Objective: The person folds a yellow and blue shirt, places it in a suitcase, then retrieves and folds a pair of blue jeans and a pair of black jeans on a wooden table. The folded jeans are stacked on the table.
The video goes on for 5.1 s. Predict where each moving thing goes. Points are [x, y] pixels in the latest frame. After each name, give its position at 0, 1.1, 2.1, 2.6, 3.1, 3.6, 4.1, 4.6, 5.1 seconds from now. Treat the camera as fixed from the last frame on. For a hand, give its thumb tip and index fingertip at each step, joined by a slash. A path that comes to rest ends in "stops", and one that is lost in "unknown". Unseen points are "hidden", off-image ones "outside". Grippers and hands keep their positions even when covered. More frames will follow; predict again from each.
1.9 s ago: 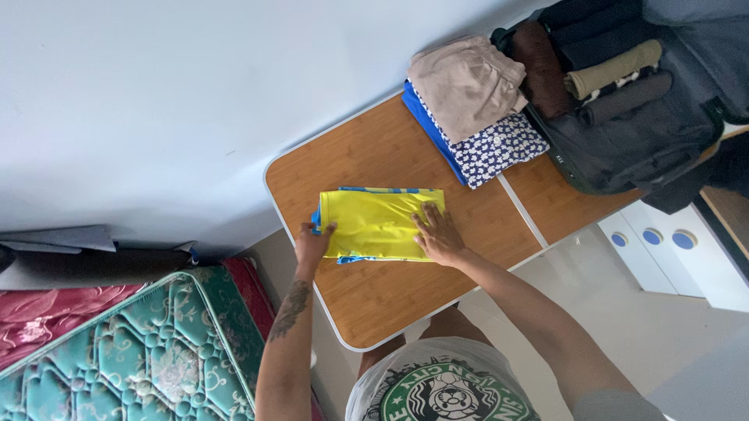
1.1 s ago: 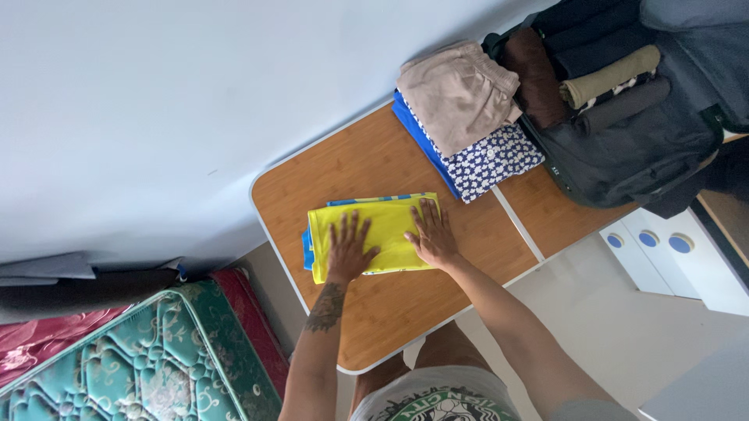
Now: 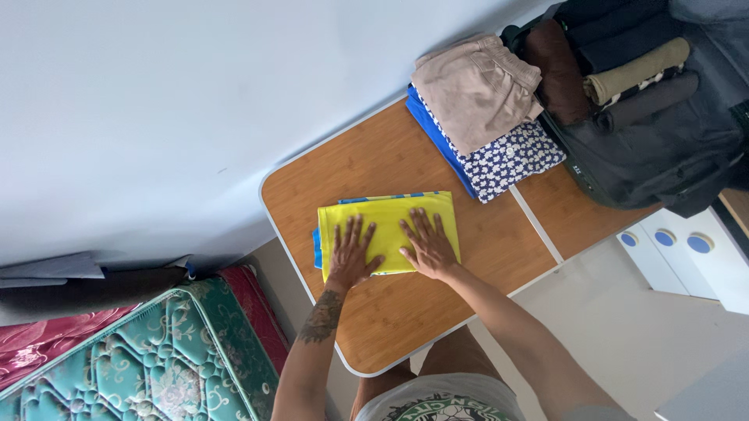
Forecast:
yellow and blue shirt: [387, 235] [374, 238] [347, 160] [379, 217] [386, 223] [394, 226] stops
left hand: [384, 257]/[370, 222] [349, 261]/[340, 238] [317, 152]/[318, 144] [382, 277]/[384, 262] [392, 296]/[388, 289] [384, 238]/[377, 215] [388, 220]/[383, 197] [391, 229]/[378, 204] [404, 263]/[386, 230]
right hand: [401, 249]/[404, 219] [427, 237]/[441, 232] [393, 144]/[381, 132] [425, 268]/[418, 259] [431, 284]/[427, 271] [387, 187]/[397, 184] [400, 178]/[405, 183] [381, 198]/[383, 198] [402, 243]/[397, 216]

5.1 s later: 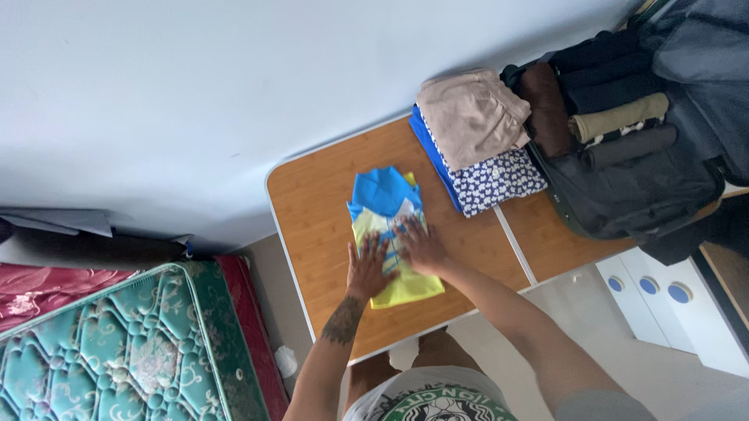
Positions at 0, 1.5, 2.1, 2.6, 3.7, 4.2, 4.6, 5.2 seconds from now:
yellow and blue shirt: [394, 239] [381, 207] [383, 207] [384, 211] [379, 214] [383, 217] [381, 218] [382, 225]
left hand: [398, 271]/[385, 237] [376, 260]/[379, 253] [374, 263]/[377, 257] [385, 264]/[386, 261] [383, 269]/[385, 259] [376, 261]/[382, 250] stops
right hand: [399, 251]/[397, 225] [416, 250]/[414, 242] [411, 259]/[406, 252] [408, 255]/[407, 247] [407, 254]/[399, 249] [398, 265]/[395, 250] [402, 253]/[395, 244] [402, 262]/[394, 248]

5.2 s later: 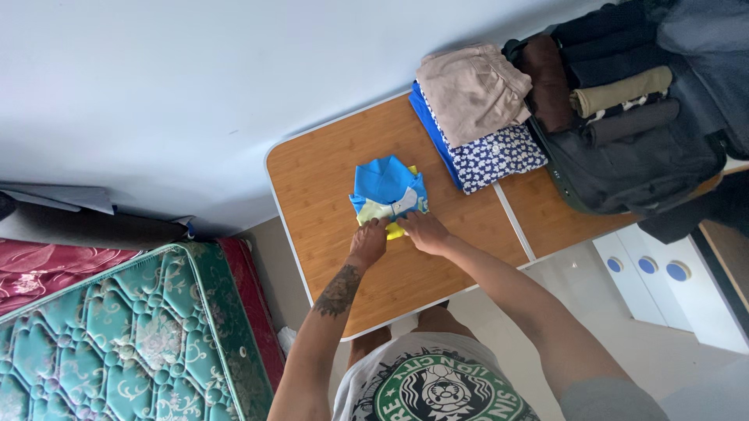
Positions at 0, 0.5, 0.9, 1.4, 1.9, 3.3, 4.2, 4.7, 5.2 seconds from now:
yellow and blue shirt: [389, 198] [394, 205] [391, 204] [394, 211] [394, 211] [393, 217] [391, 238] [450, 244] [501, 235]
left hand: [384, 233]/[387, 222] [386, 238]/[389, 228] [385, 237]/[387, 222] [389, 237]/[390, 223] [385, 241]/[387, 220] [387, 228]/[367, 209] [396, 223]/[393, 223] [462, 233]/[457, 231] [514, 235]/[507, 219]
right hand: [407, 234]/[400, 220] [407, 234]/[403, 220] [407, 232]/[399, 217] [404, 234]/[401, 221] [401, 231]/[399, 215] [401, 234]/[399, 213] [399, 231]/[400, 229] [462, 221]/[454, 222] [522, 213]/[510, 212]

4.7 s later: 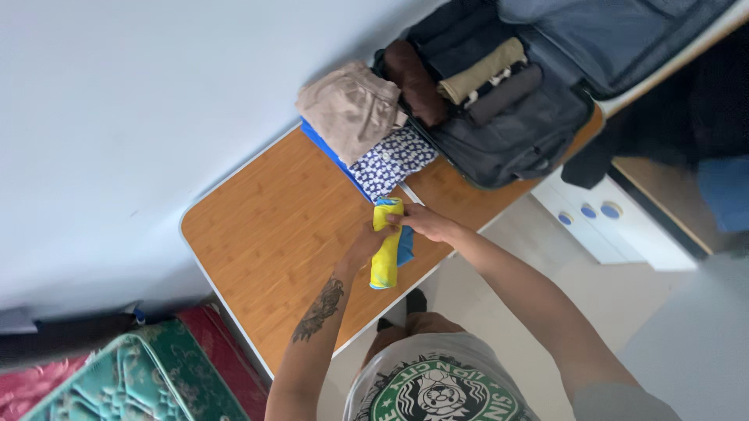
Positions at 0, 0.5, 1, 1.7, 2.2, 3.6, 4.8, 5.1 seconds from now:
yellow and blue shirt: [387, 243] [428, 220] [490, 145] [500, 67] [508, 57] [506, 62] stops
left hand: [394, 230]/[392, 229] [436, 216]/[432, 202] [481, 158]/[475, 156] [497, 69]/[479, 61] [494, 65]/[490, 49] [488, 70]/[487, 57] [491, 74]/[493, 60] [490, 78]/[496, 61]
right hand: [388, 219]/[385, 221] [438, 194]/[431, 195] [513, 122]/[504, 127] [519, 59]/[518, 60] [530, 52]/[530, 31] [527, 60]/[524, 35] [527, 55]/[519, 46] [528, 57]/[519, 48]

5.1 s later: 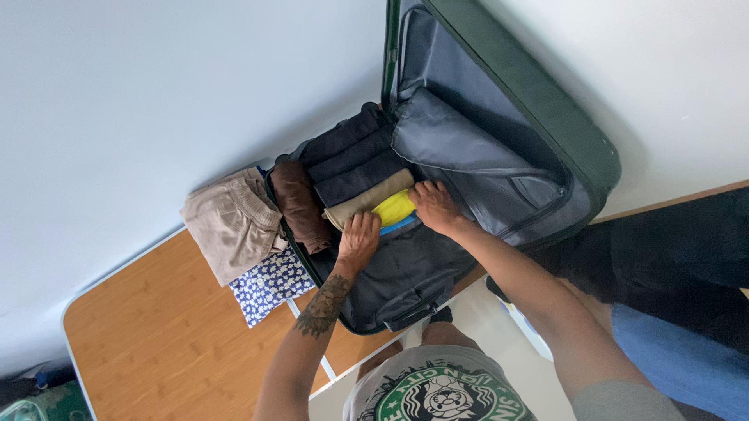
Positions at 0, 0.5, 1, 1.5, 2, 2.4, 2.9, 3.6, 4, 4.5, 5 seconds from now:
yellow and blue shirt: [394, 210] [405, 205] [429, 194] [439, 154] stops
blue jeans: [687, 353] [687, 353] [687, 353] [687, 353] [687, 353] outside outside outside outside outside outside
left hand: [372, 232]/[378, 215] [393, 235]/[400, 207] [423, 229]/[440, 202] [511, 244]/[527, 232] [602, 283]/[623, 272] [636, 300]/[660, 290] outside outside outside outside outside
right hand: [419, 205]/[412, 193] [426, 214]/[414, 181] [461, 207]/[453, 177] [540, 238]/[533, 224] [682, 293]/[685, 275] outside outside outside outside outside outside

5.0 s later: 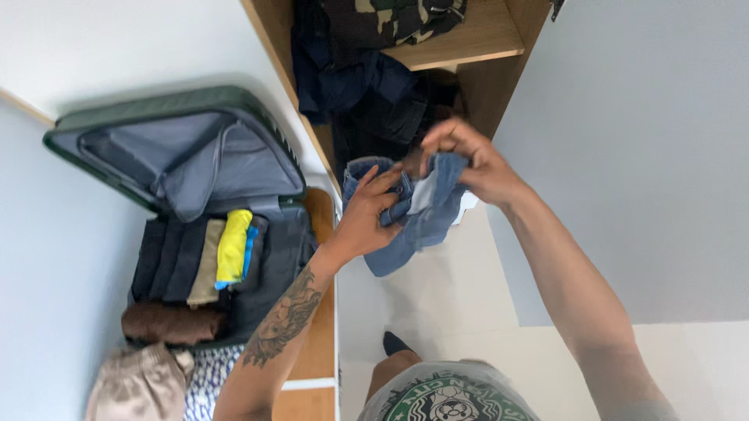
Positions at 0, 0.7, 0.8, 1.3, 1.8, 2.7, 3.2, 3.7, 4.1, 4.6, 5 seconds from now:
blue jeans: [410, 210] [446, 333] [452, 347] [408, 357] [343, 379] [375, 419] outside outside outside outside outside
left hand: [404, 223]/[403, 210] [431, 339]/[425, 315] [434, 356]/[427, 327] outside/[331, 392] outside outside outside outside outside outside outside
right hand: [431, 170]/[427, 153] [461, 310]/[445, 292] [469, 334]/[442, 319] [448, 348]/[427, 324] [374, 395]/[363, 375] outside outside outside outside outside outside

